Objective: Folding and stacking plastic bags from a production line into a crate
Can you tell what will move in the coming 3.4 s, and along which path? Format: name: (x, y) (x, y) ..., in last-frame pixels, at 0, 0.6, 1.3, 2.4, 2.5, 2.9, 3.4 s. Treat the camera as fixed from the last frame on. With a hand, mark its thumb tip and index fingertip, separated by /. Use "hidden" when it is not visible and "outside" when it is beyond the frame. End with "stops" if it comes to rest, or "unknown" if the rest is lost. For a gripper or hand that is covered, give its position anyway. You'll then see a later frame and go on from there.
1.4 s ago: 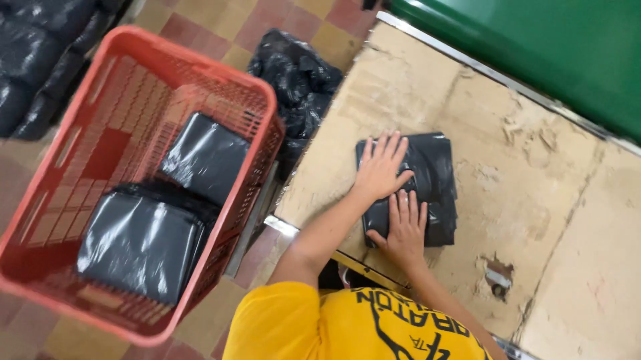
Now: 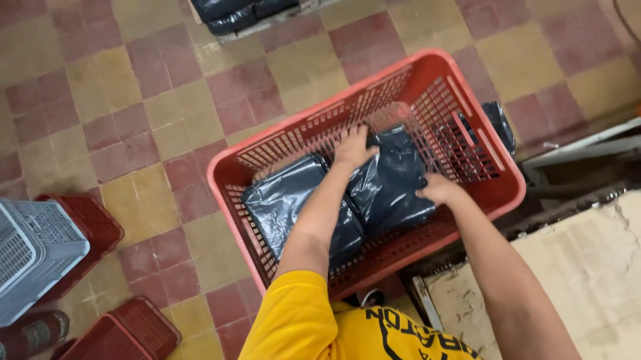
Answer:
folded stack of black plastic bags: (389, 181) (388, 164) (388, 164) (388, 164) (388, 164) (388, 164) hidden
left hand: (379, 149)/(366, 130) outside/(285, 336) outside outside outside outside outside
right hand: (408, 197)/(420, 184) (326, 304)/(322, 298) outside outside outside outside unknown

